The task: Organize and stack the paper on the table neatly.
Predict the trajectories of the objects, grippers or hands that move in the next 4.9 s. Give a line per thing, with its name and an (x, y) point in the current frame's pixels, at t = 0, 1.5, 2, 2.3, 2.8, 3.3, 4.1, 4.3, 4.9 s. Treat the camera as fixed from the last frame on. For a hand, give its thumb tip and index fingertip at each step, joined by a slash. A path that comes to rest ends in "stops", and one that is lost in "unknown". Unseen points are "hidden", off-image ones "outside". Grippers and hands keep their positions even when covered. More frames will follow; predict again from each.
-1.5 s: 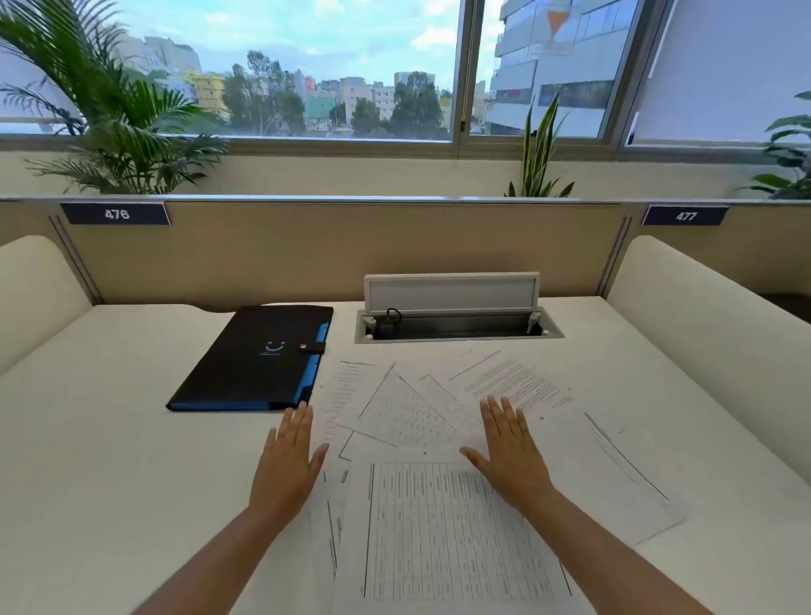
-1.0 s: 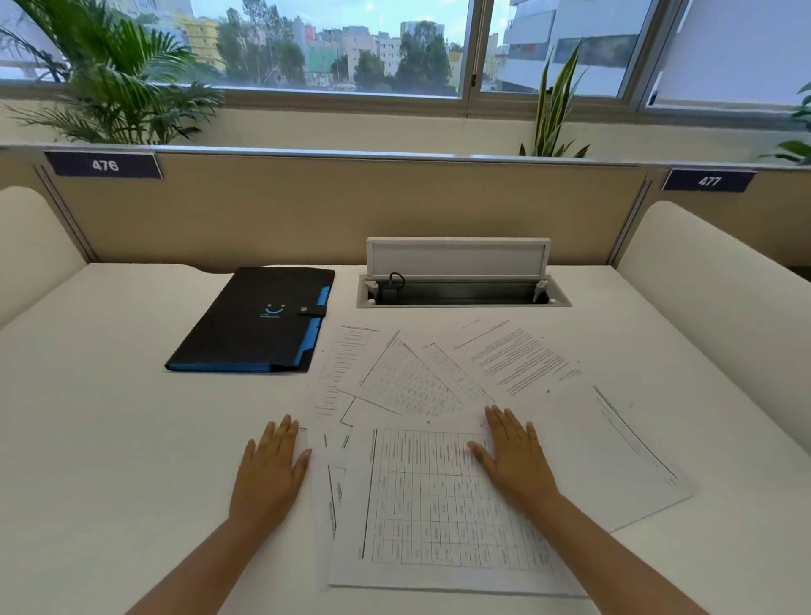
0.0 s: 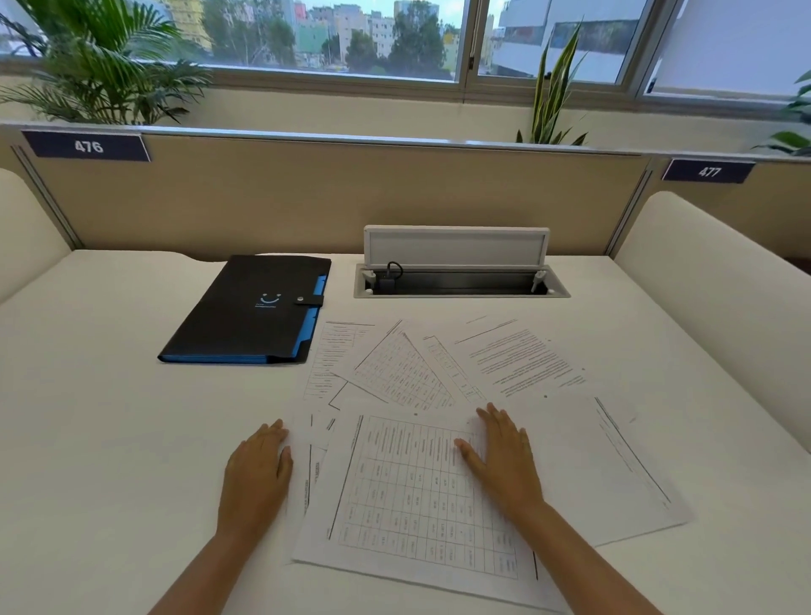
paper sheet with large table: (428, 495) (406, 493) (425, 490) (435, 488) (439, 486) (441, 486) (361, 523) (355, 511) hidden
mostly blank paper sheet: (583, 467) (583, 467) (571, 479) (568, 483) (569, 482) (592, 442) (492, 458) (469, 479) (460, 394)
left hand: (282, 453)/(280, 429) (367, 436)/(354, 397) (365, 449)/(362, 459) (376, 455)/(374, 460) (376, 450)/(378, 458) (371, 453)/(376, 455) (366, 449)/(374, 453) (375, 444)/(372, 461) (389, 407)/(394, 395)
right hand: (460, 438)/(481, 404) (477, 424)/(482, 421) (578, 453)/(636, 444) (581, 455)/(643, 449) (583, 454)/(643, 447) (610, 395)/(633, 373) (520, 383)/(528, 351) (483, 408)/(495, 372) (523, 389)/(545, 383)

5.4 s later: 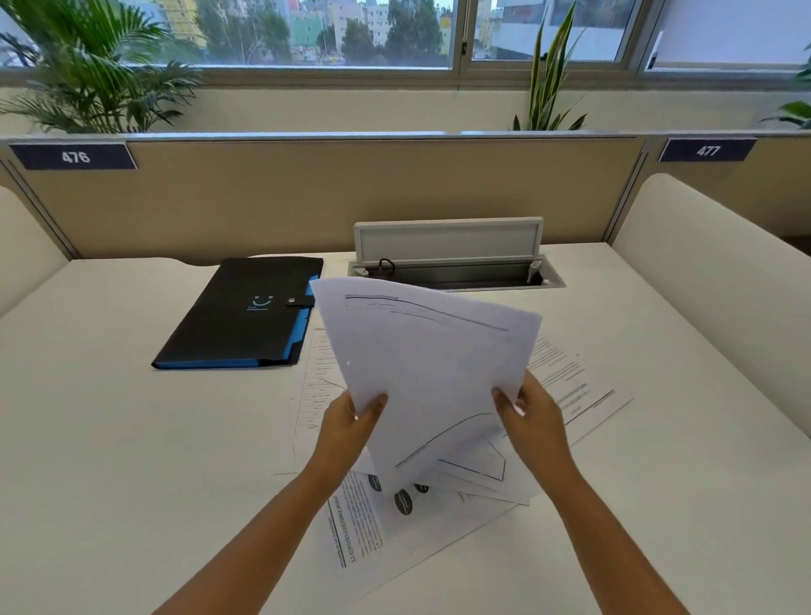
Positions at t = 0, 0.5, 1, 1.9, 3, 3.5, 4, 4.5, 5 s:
mostly blank paper sheet: (431, 374) (436, 360) (296, 451) (232, 480) stops
paper sheets with text paragraphs: (568, 383) (568, 383) (568, 383) (526, 373) (511, 353) (521, 388) (501, 399) (417, 425) (414, 330)
paper sheets with dense tables: (383, 365) (383, 365) (383, 365) (383, 365) (383, 365) (383, 365) (538, 378) (464, 390) (464, 390)
left hand: (381, 393)/(385, 385) (370, 391)/(370, 383) (232, 467)/(232, 455) (261, 470)/(251, 442) (396, 484)/(389, 431) (401, 492)/(374, 422) (385, 412)/(383, 409) (382, 439)/(382, 419) (366, 378)/(360, 356)
right hand: (493, 388)/(489, 373) (483, 400)/(491, 376) (473, 446)/(512, 409) (484, 439)/(539, 403) (545, 438)/(532, 400) (535, 469)/(522, 426) (492, 465)/(470, 417) (434, 466)/(427, 433) (484, 380)/(487, 355)

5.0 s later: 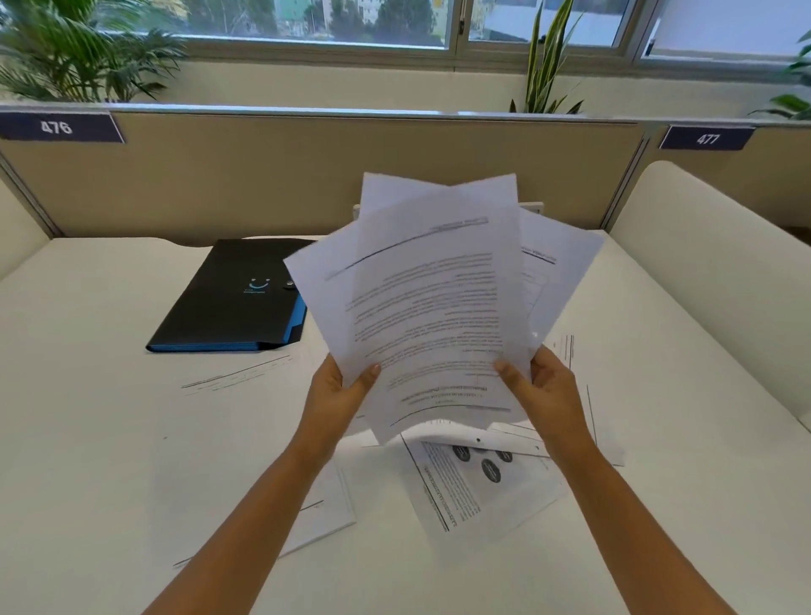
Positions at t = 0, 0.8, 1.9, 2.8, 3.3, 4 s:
paper sheets with text paragraphs: (433, 311) (406, 351) (281, 473) (302, 373) (245, 467) (266, 487)
paper sheets with dense tables: (570, 361) (570, 361) (570, 361) (570, 361) (570, 361) (498, 361)
left hand: (377, 361)/(371, 338) (314, 379)/(316, 386) (218, 428)/(213, 420) (251, 395)/(249, 391) (179, 463)/(171, 455) (264, 461)/(236, 435)
right hand: (497, 362)/(499, 338) (451, 400)/(456, 383) (333, 482)/(346, 440) (367, 431)/(365, 422) (415, 432)/(425, 396) (435, 413)/(471, 366)

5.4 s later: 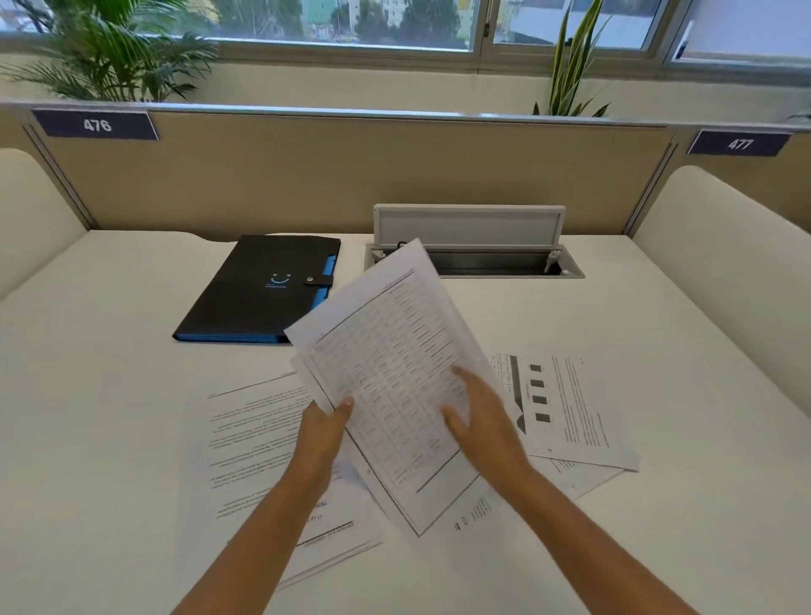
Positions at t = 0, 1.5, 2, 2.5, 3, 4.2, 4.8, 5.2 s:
paper sheets with dense tables: (399, 387) (389, 310) (306, 462) (280, 463) (278, 459) (268, 460) stops
paper sheets with dark graphics: (558, 412) (558, 412) (558, 412) (558, 412) (558, 412) (532, 392) (523, 386) (486, 406)
left hand: (352, 398)/(339, 380) (342, 340)/(338, 334) (238, 452)/(232, 456) (219, 468)/(190, 470) (234, 477)/(199, 484) (328, 441)/(322, 409) stops
right hand: (439, 402)/(452, 360) (468, 341)/(460, 346) (368, 440)/(353, 416) (355, 457)/(356, 443) (354, 450)/(359, 429) (432, 425)/(472, 384) (467, 407)/(472, 383) (496, 462)/(468, 434)

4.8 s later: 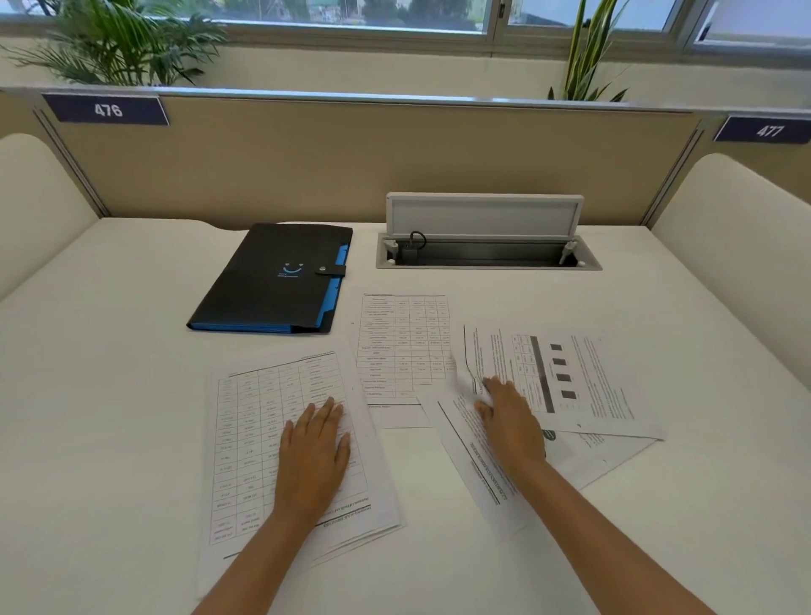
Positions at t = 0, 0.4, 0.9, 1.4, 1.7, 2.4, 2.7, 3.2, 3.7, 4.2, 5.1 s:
paper sheets with dark graphics: (551, 383) (513, 404) (518, 407) (510, 390) (495, 408) (457, 377) (466, 388) (455, 411) (454, 413) (496, 400) (533, 344)
left hand: (343, 433)/(337, 402) (343, 434)/(337, 402) (342, 435)/(338, 403) (331, 420)/(341, 406) (386, 385)/(396, 398) (377, 414)/(377, 408) (385, 427)/(382, 417) (395, 442)/(390, 428) (396, 443)/(390, 428) (346, 381)/(364, 382) (392, 362)/(386, 336)
right hand: (483, 400)/(488, 376) (513, 456)/(485, 428) (485, 481)/(502, 425) (518, 436)/(520, 456) (474, 460)/(471, 440) (519, 429)/(528, 417) (500, 417)/(491, 416) (493, 430)/(514, 419) (515, 412)/(497, 425) (507, 442)/(547, 399) (527, 383)/(562, 341)

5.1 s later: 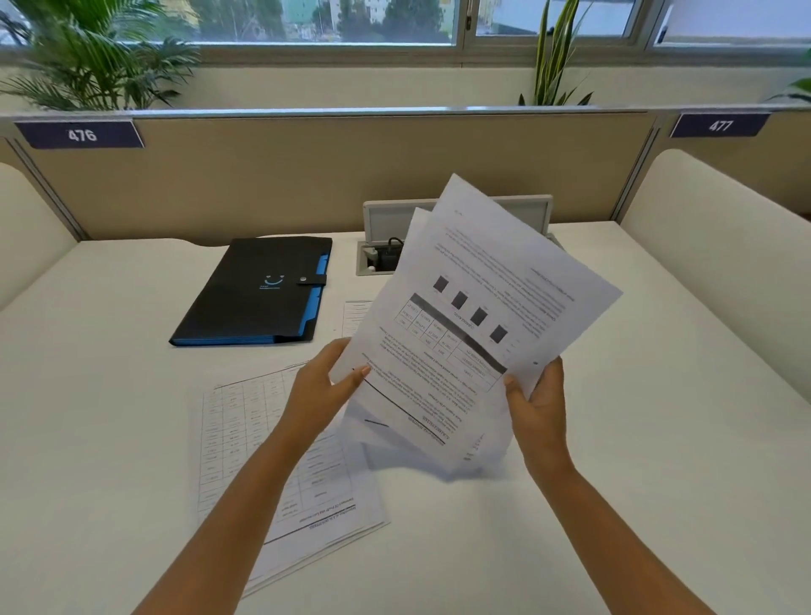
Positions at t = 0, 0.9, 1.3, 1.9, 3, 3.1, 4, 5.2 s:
paper sheets with dark graphics: (463, 323) (442, 329) (450, 350) (382, 333) (297, 455) (300, 453) (357, 426) (318, 509)
paper sheet with grid table: (354, 317) (354, 317) (354, 317) (354, 317) (354, 317) (354, 317) (460, 347) (350, 399)
left hand: (369, 363)/(362, 338) (380, 339)/(381, 332) (398, 384)/(394, 373) (323, 372)/(324, 363) (235, 458)/(231, 463) (236, 460)/(231, 462) (289, 439)/(284, 436) (313, 429)/(306, 412)
right hand: (499, 374)/(528, 332) (488, 355)/(508, 331) (472, 387)/(481, 359) (450, 391)/(463, 368) (366, 485)/(376, 450) (374, 465)/(384, 432) (444, 408)/(463, 374) (380, 455)/(398, 401)

